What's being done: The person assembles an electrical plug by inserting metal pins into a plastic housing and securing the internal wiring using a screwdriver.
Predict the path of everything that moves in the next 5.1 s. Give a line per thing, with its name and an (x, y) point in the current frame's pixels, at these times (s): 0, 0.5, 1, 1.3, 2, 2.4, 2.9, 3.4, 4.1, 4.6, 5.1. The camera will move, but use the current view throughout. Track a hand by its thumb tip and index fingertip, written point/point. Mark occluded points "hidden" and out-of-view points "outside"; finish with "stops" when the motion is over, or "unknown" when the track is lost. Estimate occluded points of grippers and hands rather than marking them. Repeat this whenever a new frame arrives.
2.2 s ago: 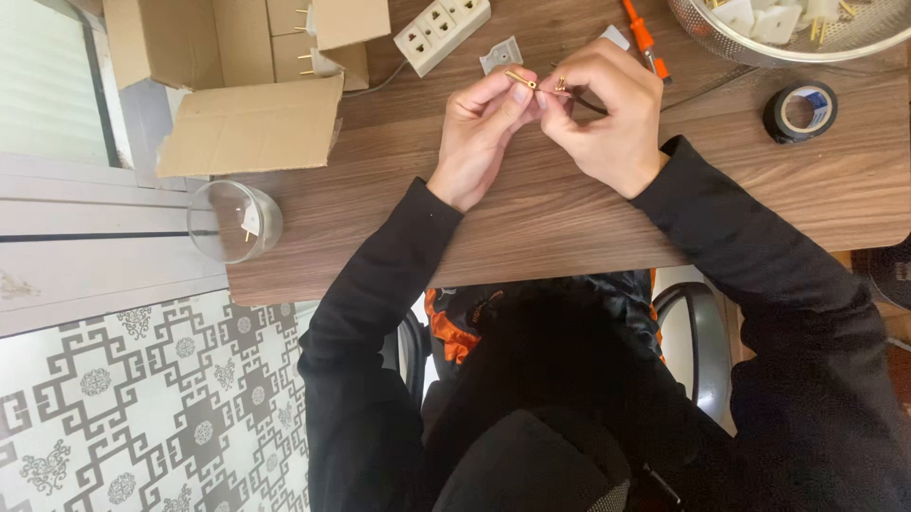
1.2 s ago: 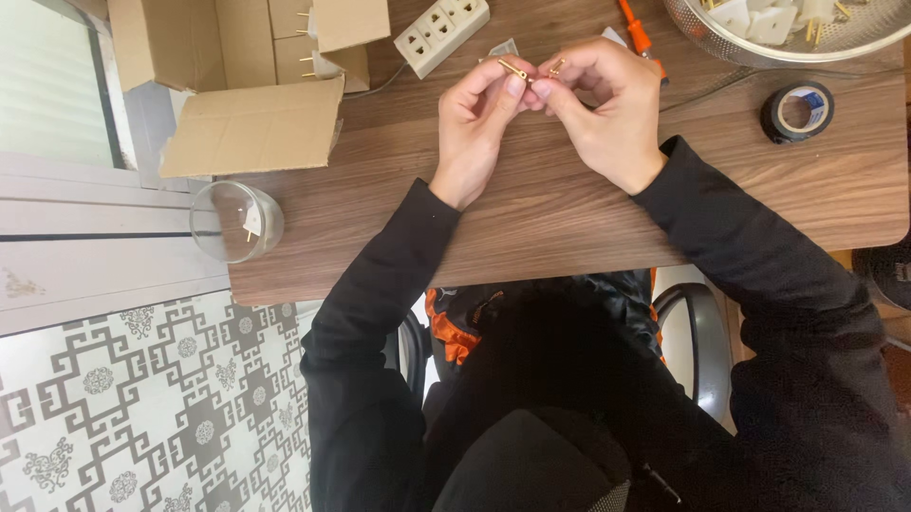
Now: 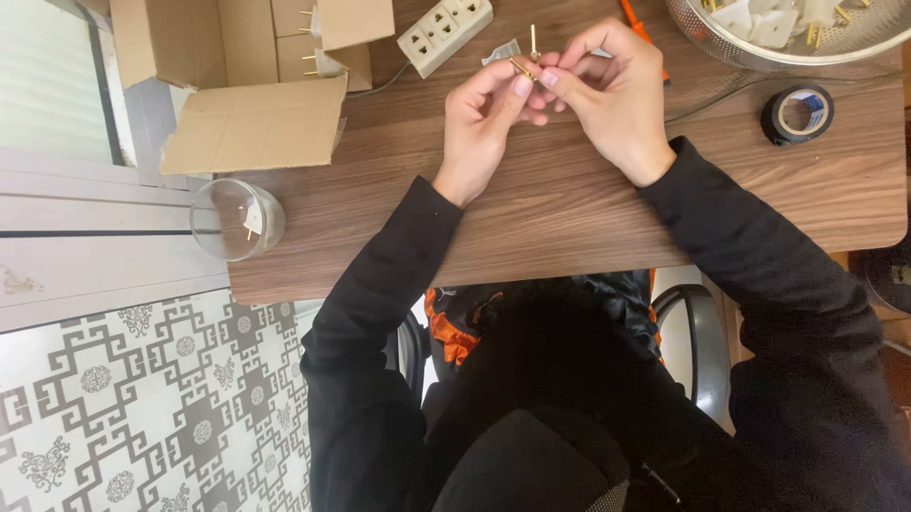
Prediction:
cable end with two brass plug pins: (534, 71) (514, 57) (494, 56) (501, 63) (519, 61) (523, 60) (527, 60) (530, 67) (535, 76) stops
left hand: (528, 81)/(543, 71) (509, 68)/(520, 51) (491, 62)/(503, 56) (496, 71)/(510, 62) (515, 71)/(527, 59) (521, 68)/(532, 57) (527, 74)/(535, 63) (527, 79)/(536, 64) (535, 91)/(546, 79) stops
right hand: (536, 71)/(566, 67) (568, 58)/(565, 79) (529, 117)/(546, 113) (529, 123)/(548, 118) (565, 98)/(562, 98) (543, 74)/(537, 73) (545, 68)/(547, 67) (549, 64)/(551, 71) (545, 75)/(546, 78) (543, 75)/(543, 78) (554, 77)/(547, 76)

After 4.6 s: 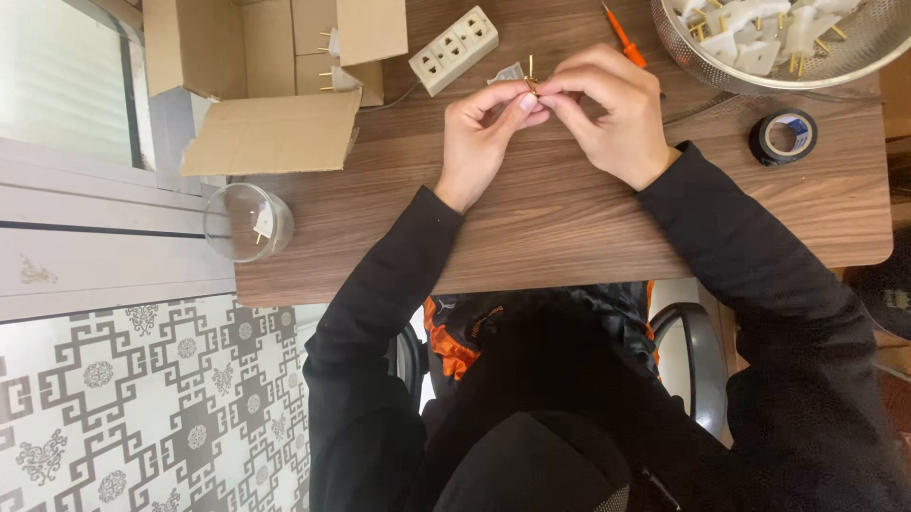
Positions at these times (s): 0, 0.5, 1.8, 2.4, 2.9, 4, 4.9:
right hand: (540, 87)/(540, 90) (551, 90)/(544, 88) (549, 91)/(548, 94) (543, 97)/(553, 89) (562, 88)/(554, 91) (560, 94)/(560, 90) (648, 70)/(652, 70)

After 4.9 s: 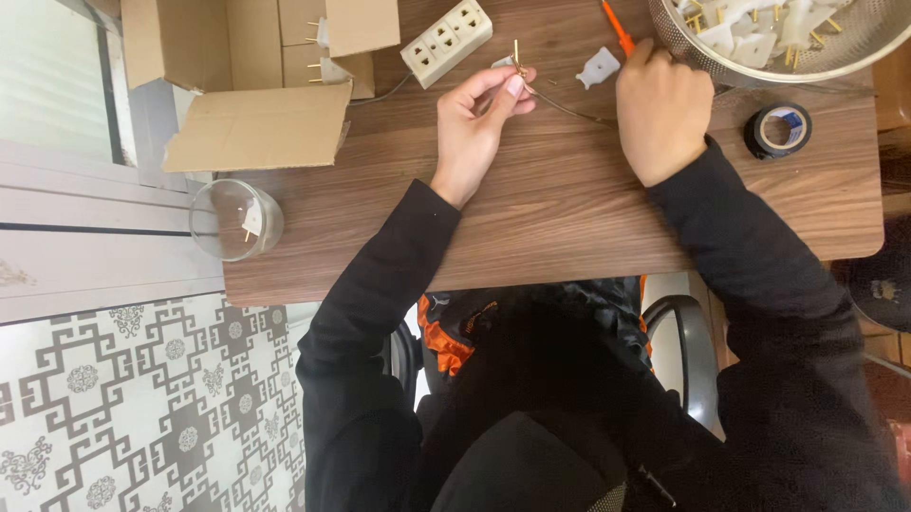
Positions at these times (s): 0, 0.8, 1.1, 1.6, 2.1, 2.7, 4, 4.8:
cable end with two brass plug pins: (522, 80) (500, 61) (503, 61) (497, 62) (504, 67) (508, 70) (515, 70) (520, 75)
orange screwdriver: (622, 34) (583, 36) (585, 53) (590, 59) (595, 64) (594, 69) (600, 65) (605, 73)
left hand: (520, 83)/(527, 71) (492, 69)/(500, 56) (495, 70)/(506, 60) (493, 70)/(502, 62) (497, 75)/(511, 68) (501, 76)/(516, 68) (512, 79)/(518, 66) (522, 87)/(528, 74)
right hand: (643, 61)/(647, 61) (608, 52)/(599, 35) (588, 54)/(591, 45) (597, 53)/(596, 48) (602, 58)/(614, 56) (597, 63)/(606, 66) (599, 64)/(617, 60) (599, 77)/(605, 75)

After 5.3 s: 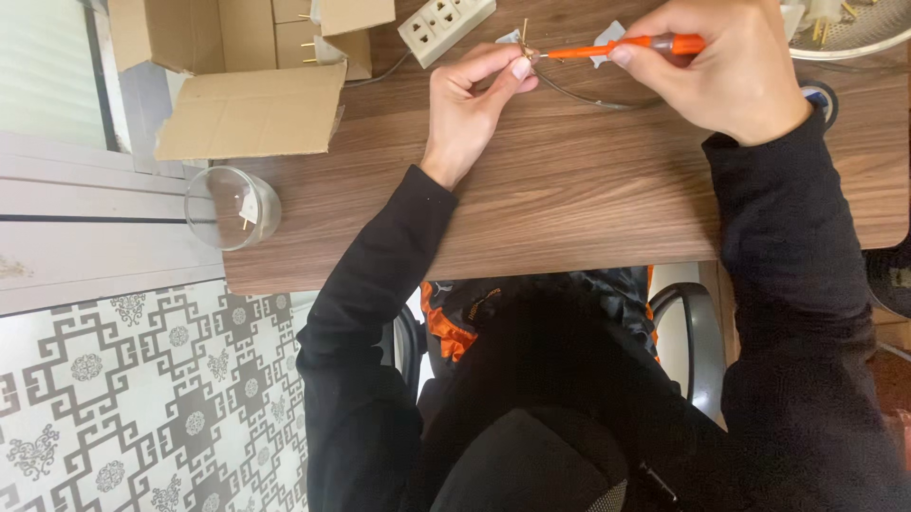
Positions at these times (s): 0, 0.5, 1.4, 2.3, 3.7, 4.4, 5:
orange screwdriver: (622, 48) (607, 48) (603, 51) (618, 51) (683, 2) (624, 7) (675, 37)
left hand: (526, 66)/(536, 52) (518, 61)/(523, 43) (520, 64)/(526, 46) (524, 67)/(530, 51) (528, 63)/(534, 40) (526, 58)/(522, 30) (543, 72)/(520, 28)
right hand: (617, 47)/(623, 46) (608, 50)/(615, 44) (596, 56)/(619, 47) (604, 67)/(622, 43) (693, 0)/(699, 9) (629, 32)/(655, 7) (548, 75)/(553, 76)

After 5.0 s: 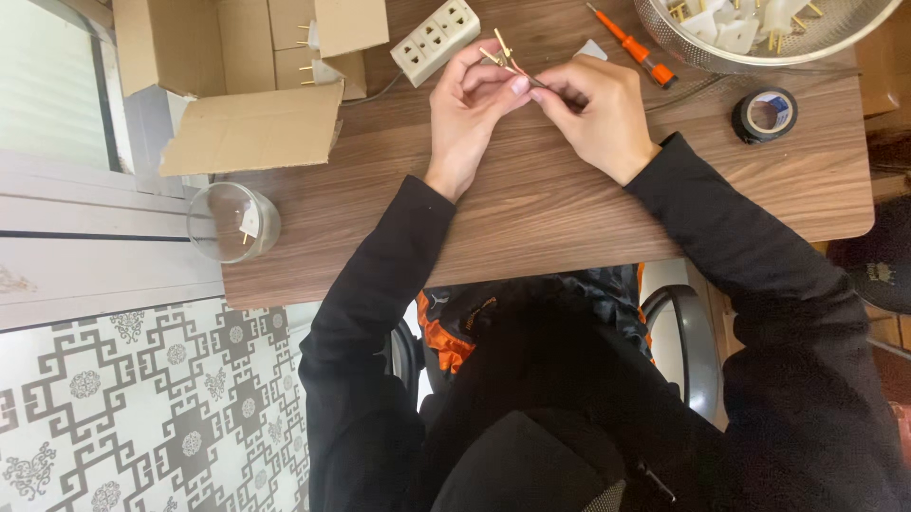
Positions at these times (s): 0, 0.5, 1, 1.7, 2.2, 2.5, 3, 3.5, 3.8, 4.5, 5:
cable end with two brass plug pins: (514, 67) (514, 72) (512, 81) (525, 70) (614, 10) (610, 11) (609, 15) (595, 30) (547, 92) (545, 117) (527, 132)
white plastic plug housing half: (493, 60) (493, 60) (493, 60) (493, 60) (493, 60) (493, 60) (500, 105) (521, 138) stops
left hand: (527, 85)/(504, 47) (527, 84)/(513, 65) (531, 92)/(519, 60) (512, 95)/(504, 68) (520, 75)/(501, 36) (456, 92)/(504, 38) (521, 110)/(510, 77) (513, 137)/(527, 122) (516, 123)/(498, 129) (530, 161)/(516, 96) (516, 147)/(514, 144)
right hand: (532, 88)/(536, 89) (530, 90)/(534, 101) (522, 98)/(526, 102) (541, 69)/(544, 73) (629, 12)/(628, 27) (622, 16)/(619, 33) (620, 17)/(612, 24) (602, 28)/(608, 47) (554, 96)/(553, 98) (554, 117)/(556, 117) (540, 130)/(538, 131)

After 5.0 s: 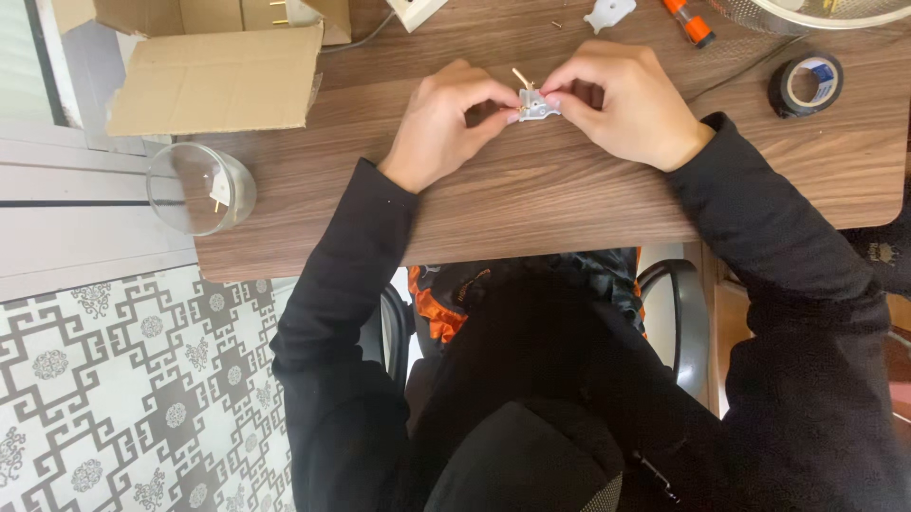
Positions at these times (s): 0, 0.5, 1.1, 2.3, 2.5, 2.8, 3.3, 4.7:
left hand: (520, 114)/(519, 111) (516, 115)/(516, 113) (518, 115)/(509, 109) (503, 108)/(508, 114) (503, 103)/(505, 117) (517, 112)/(517, 118) (511, 104)/(513, 112) (523, 109)/(519, 73)
right hand: (549, 95)/(547, 96) (548, 99)/(547, 94) (549, 108)/(543, 103) (531, 117)/(543, 112) (540, 116)/(543, 119) (539, 119)/(540, 114) (535, 117)/(534, 106) (568, 88)/(567, 88)

